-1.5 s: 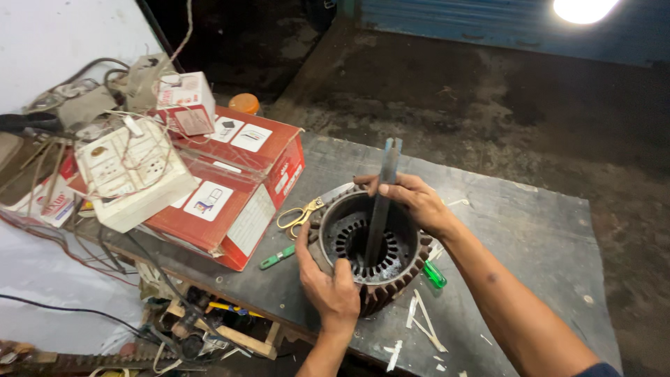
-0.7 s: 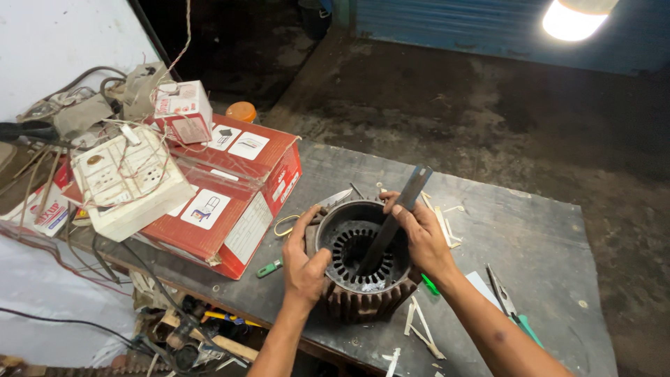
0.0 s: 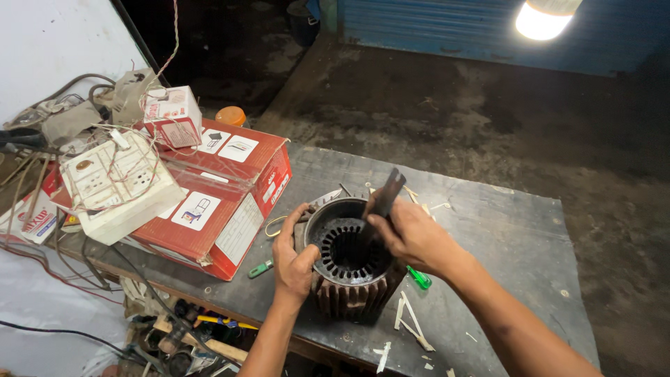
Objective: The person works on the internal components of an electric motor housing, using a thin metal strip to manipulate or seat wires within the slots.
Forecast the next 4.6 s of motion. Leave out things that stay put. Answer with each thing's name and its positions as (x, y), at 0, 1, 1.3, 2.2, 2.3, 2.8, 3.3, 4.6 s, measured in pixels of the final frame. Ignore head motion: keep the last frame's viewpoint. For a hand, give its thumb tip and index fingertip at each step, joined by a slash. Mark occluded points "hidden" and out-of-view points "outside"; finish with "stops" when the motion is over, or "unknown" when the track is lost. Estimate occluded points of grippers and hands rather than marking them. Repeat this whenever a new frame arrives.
thin dark metal strip: (379, 212) (356, 189) (358, 201) (350, 201) (350, 202) (363, 188) (355, 200) (348, 198)
right hand: (372, 218)/(373, 211) (348, 203)/(351, 188) (351, 209)/(356, 194) (342, 212)/(346, 200) (341, 211)/(346, 198) (354, 193)/(362, 181) (341, 231)/(348, 197) (331, 217)/(350, 185)

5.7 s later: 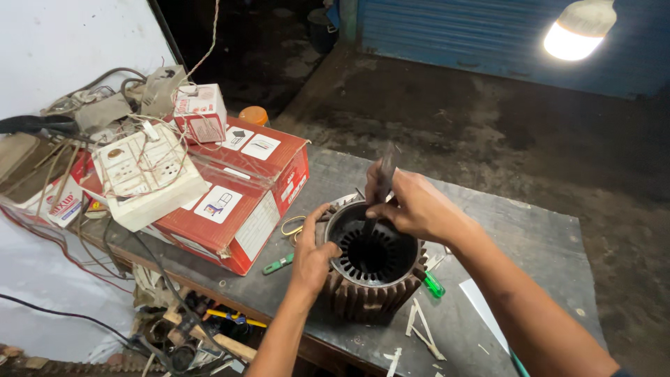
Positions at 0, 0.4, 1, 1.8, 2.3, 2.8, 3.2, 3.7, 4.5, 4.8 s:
thin dark metal strip: (379, 193) (377, 211) (372, 204) (406, 193) (372, 178) (373, 198) (383, 191) (408, 179) (398, 170) (399, 166)
left hand: (334, 250)/(328, 205) (331, 234)/(328, 206) (321, 221)/(325, 206) stops
right hand: (371, 216)/(374, 198) (370, 232)/(369, 214) (367, 229)/(369, 215) (392, 203)/(400, 181) (359, 199)/(368, 179) (366, 220)/(371, 203) (370, 218)/(376, 200) (392, 184)/(410, 162) (379, 187)/(393, 167) (378, 184)/(394, 165)

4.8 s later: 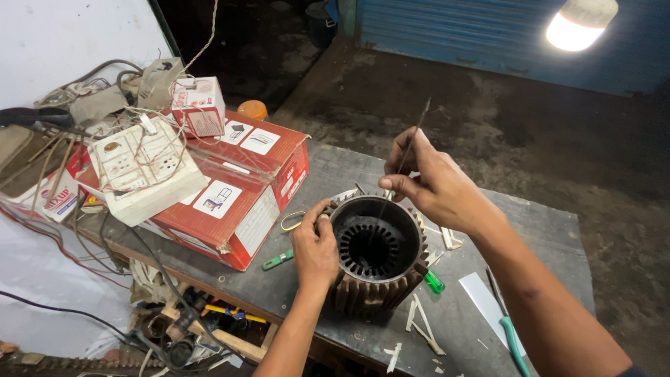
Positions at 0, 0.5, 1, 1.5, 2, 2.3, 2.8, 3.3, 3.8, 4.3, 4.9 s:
thin dark metal strip: (403, 161) (386, 192) (401, 174) (387, 198) (402, 159) (367, 188) (374, 189) (405, 200) (390, 184) (372, 193) (442, 174)
left hand: (324, 219)/(327, 205) (325, 217)/(328, 201) (322, 218)/(326, 201) (323, 218)/(326, 202) (340, 255)/(313, 228) (345, 258)/(315, 230) (336, 254)/(319, 219) (326, 236)/(334, 198) (333, 239)/(320, 209) (332, 248)/(319, 209) (325, 244)/(322, 205)
right hand: (382, 180)/(397, 160) (380, 209)/(388, 191) (381, 195)/(396, 177) (369, 212)/(382, 195) (418, 157)/(431, 151) (396, 176)/(400, 171) (401, 180)/(406, 178) (424, 200)/(434, 204) (420, 179)/(428, 179) (410, 185)/(412, 187) (462, 164)/(472, 156)

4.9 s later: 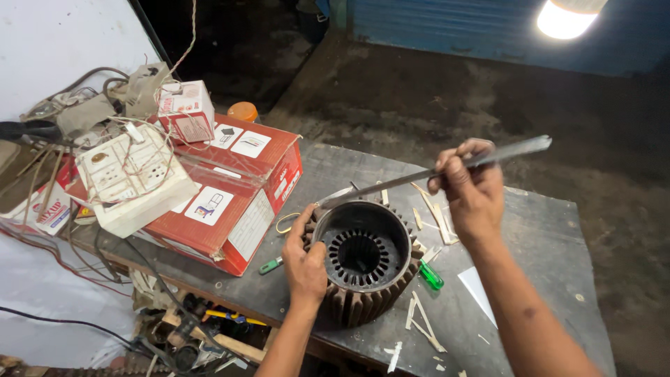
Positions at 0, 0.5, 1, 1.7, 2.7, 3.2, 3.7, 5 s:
thin dark metal strip: (432, 173) (415, 180) (375, 176) (373, 184) (371, 200) (368, 197) (381, 172) (367, 198)
right hand: (453, 162)/(462, 153) (409, 176)/(414, 134) (361, 186)/(362, 162) (357, 205)/(364, 191) (360, 220)/(363, 205) (357, 217)/(361, 200) (367, 184)/(381, 172) (354, 218)/(360, 202)

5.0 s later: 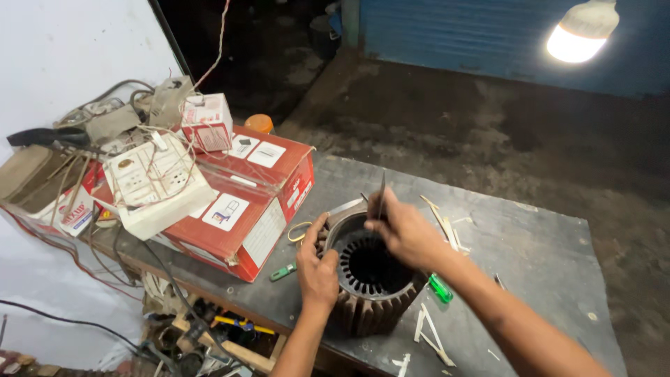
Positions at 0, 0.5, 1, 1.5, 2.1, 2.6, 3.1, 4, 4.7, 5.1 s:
thin dark metal strip: (380, 204) (378, 204) (370, 223) (386, 214) (387, 210) (388, 204) (390, 192) (382, 191) (364, 205) (358, 198)
right hand: (367, 223)/(373, 207) (369, 222)/(374, 206) (359, 244)/(362, 228) (371, 231)/(374, 221) (372, 218)/(380, 212) (371, 211)/(377, 204) (382, 185)/(394, 186) (371, 190)/(370, 182) (358, 215)/(364, 202) (350, 210)/(356, 195)

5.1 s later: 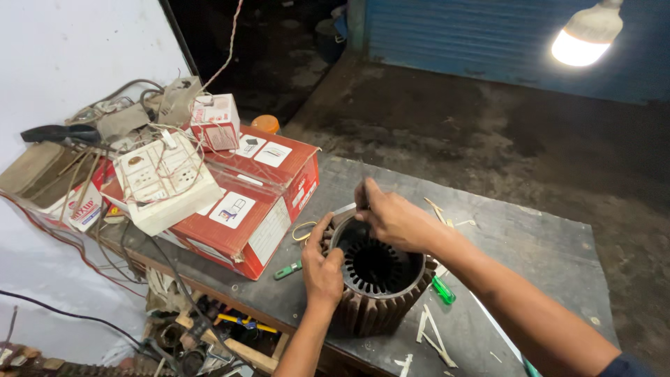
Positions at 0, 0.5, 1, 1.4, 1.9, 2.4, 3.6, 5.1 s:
thin dark metal strip: (364, 201) (369, 196) (378, 201) (400, 189) (393, 204) (369, 214) (369, 218) (368, 206)
right hand: (356, 213)/(361, 198) (358, 209)/(367, 193) (376, 208)/(381, 196) (393, 199)/(395, 190) (382, 209)/(384, 201) (367, 220)/(359, 215) (367, 220)/(362, 206) (367, 212)/(365, 200)

